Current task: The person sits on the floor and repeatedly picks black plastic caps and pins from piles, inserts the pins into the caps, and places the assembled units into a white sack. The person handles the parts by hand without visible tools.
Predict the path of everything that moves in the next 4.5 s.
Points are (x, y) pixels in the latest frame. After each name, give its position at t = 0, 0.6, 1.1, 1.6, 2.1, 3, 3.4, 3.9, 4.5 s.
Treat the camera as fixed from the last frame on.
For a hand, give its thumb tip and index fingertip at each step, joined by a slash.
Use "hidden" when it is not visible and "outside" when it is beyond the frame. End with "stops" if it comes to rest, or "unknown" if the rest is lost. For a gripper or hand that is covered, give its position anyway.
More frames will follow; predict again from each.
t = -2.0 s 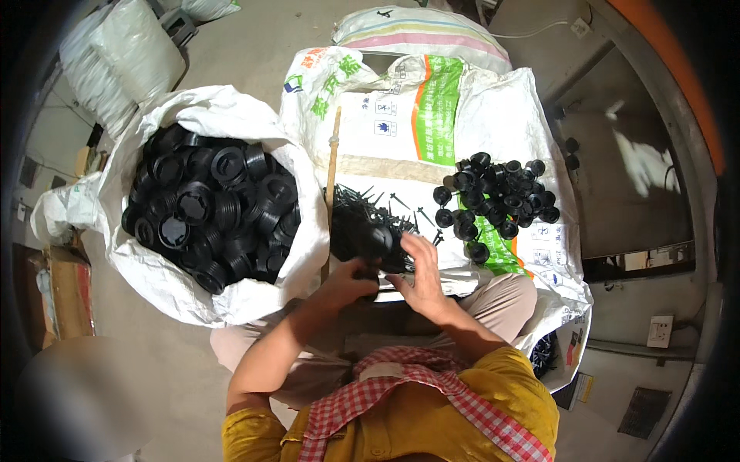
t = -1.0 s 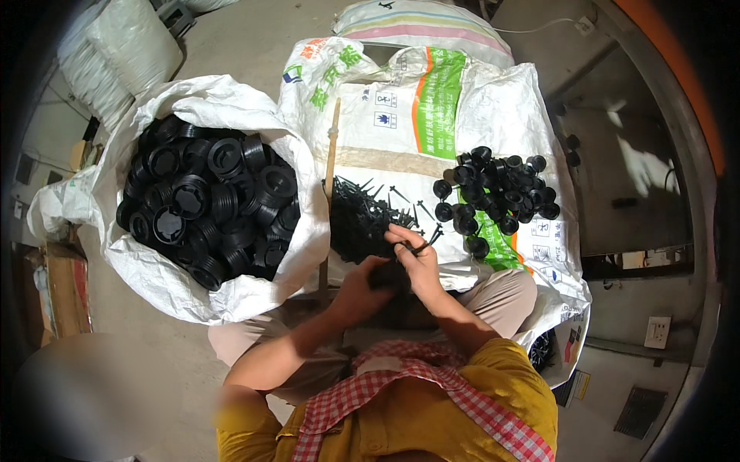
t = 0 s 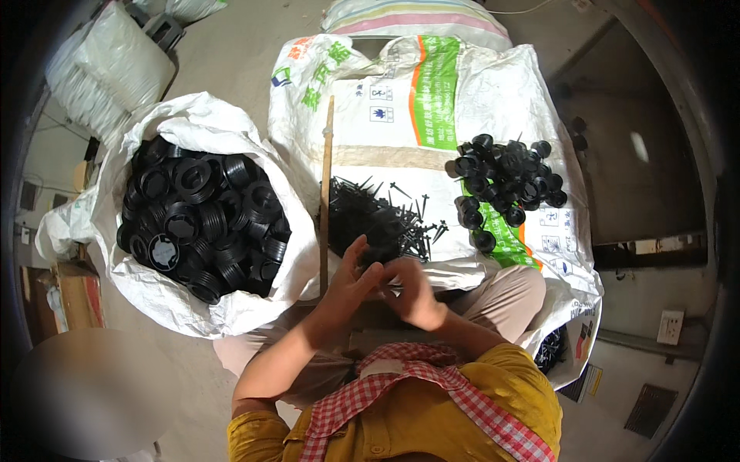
black threaded plastic cap: (375, 254) (433, 329) (375, 280) (209, 230) hidden hidden hidden hidden hidden
black threaded plastic cap: hidden hidden hidden (477, 222) (442, 233) (438, 305) (379, 283) (227, 218) hidden
black plastic pin: hidden (410, 294) (415, 261) hidden hidden hidden hidden hidden hidden
black plastic pin: hidden hidden hidden hidden hidden (452, 261) (410, 251) hidden hidden
left hand: (376, 270)/(369, 245) (375, 307)/(390, 298) (384, 298)/(389, 269) (233, 244)/(172, 222) (379, 292)/(390, 272) (369, 286)/(369, 263) (389, 300)/(392, 274) (226, 231)/(165, 210) (377, 265)/(369, 246)
right hand: (385, 283)/(388, 277) (417, 329)/(417, 327) (391, 256)/(386, 255) (475, 230)/(495, 222) (451, 241)/(460, 226) (441, 278)/(433, 286) (385, 253)/(378, 243) (466, 213)/(462, 194) (410, 245)/(416, 237)

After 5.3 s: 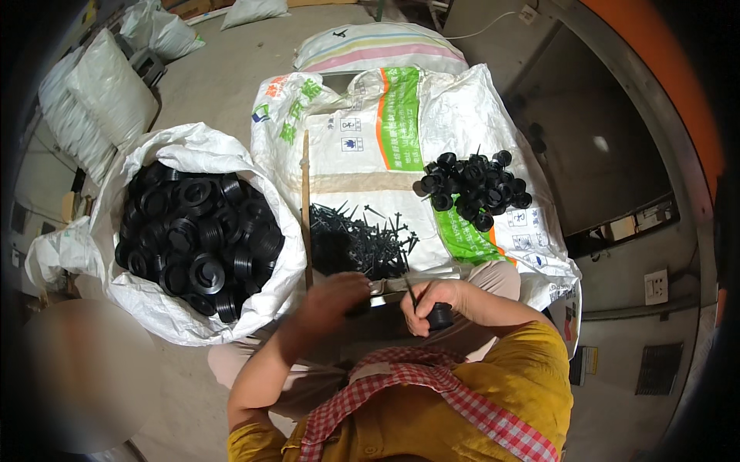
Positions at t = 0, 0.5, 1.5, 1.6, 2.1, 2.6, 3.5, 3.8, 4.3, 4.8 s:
white woven sack of black caps: (199, 236) (199, 236) (184, 235) (162, 237) (195, 233) stops
pile of black caps on stems: (475, 187) (475, 187) (475, 187) (475, 187) (475, 187) (471, 188) (386, 179) (382, 177) (369, 180) (391, 197)
black threaded plastic cap: (438, 315) (366, 283) hidden hidden hidden hidden hidden hidden hidden hidden
black plastic pin: (412, 295) (384, 262) hidden hidden hidden hidden hidden hidden hidden hidden
left hand: (353, 300)/(365, 287) (367, 299)/(374, 267) (133, 299)/(125, 299) (93, 313)/(89, 301) (355, 310)/(353, 287) (355, 308)/(354, 304) (364, 314)/(363, 307) (365, 315)/(364, 308) (376, 316)/(373, 311) (376, 315)/(374, 306)
right hand: (414, 312)/(415, 319) (375, 261)/(363, 252) (247, 217)/(244, 187) (230, 194)/(226, 160) (319, 235)/(304, 208) (518, 191)/(525, 187) (411, 218)/(405, 201) (398, 156)/(402, 147) (360, 151)/(366, 132) (373, 233)/(366, 222)

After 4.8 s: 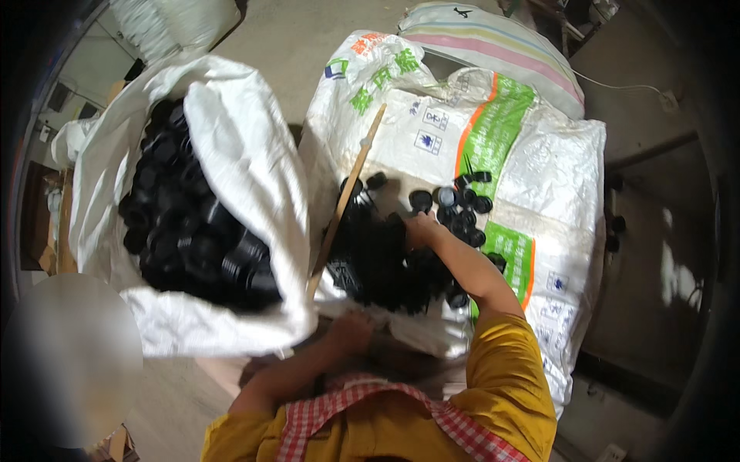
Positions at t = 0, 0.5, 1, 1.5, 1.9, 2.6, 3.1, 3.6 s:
pile of black caps on stems: (439, 231) (435, 264) stops
black threaded plastic cap: hidden hidden (379, 294) (357, 327) (359, 349) (356, 334) hidden hidden
left hand: (365, 337)/(368, 326) (350, 337)/(358, 313) (357, 316)/(360, 297) (354, 327)/(378, 313) (357, 351)/(367, 339) (358, 367)/(367, 335) (241, 331)/(168, 302) (375, 328)/(376, 295)
right hand: (405, 249)/(404, 232) (410, 296)/(414, 279) (390, 296)/(402, 278) (385, 339)/(406, 322) (376, 356)/(375, 357) (380, 315)/(378, 303) (415, 274)/(435, 260) (412, 302)/(412, 290)

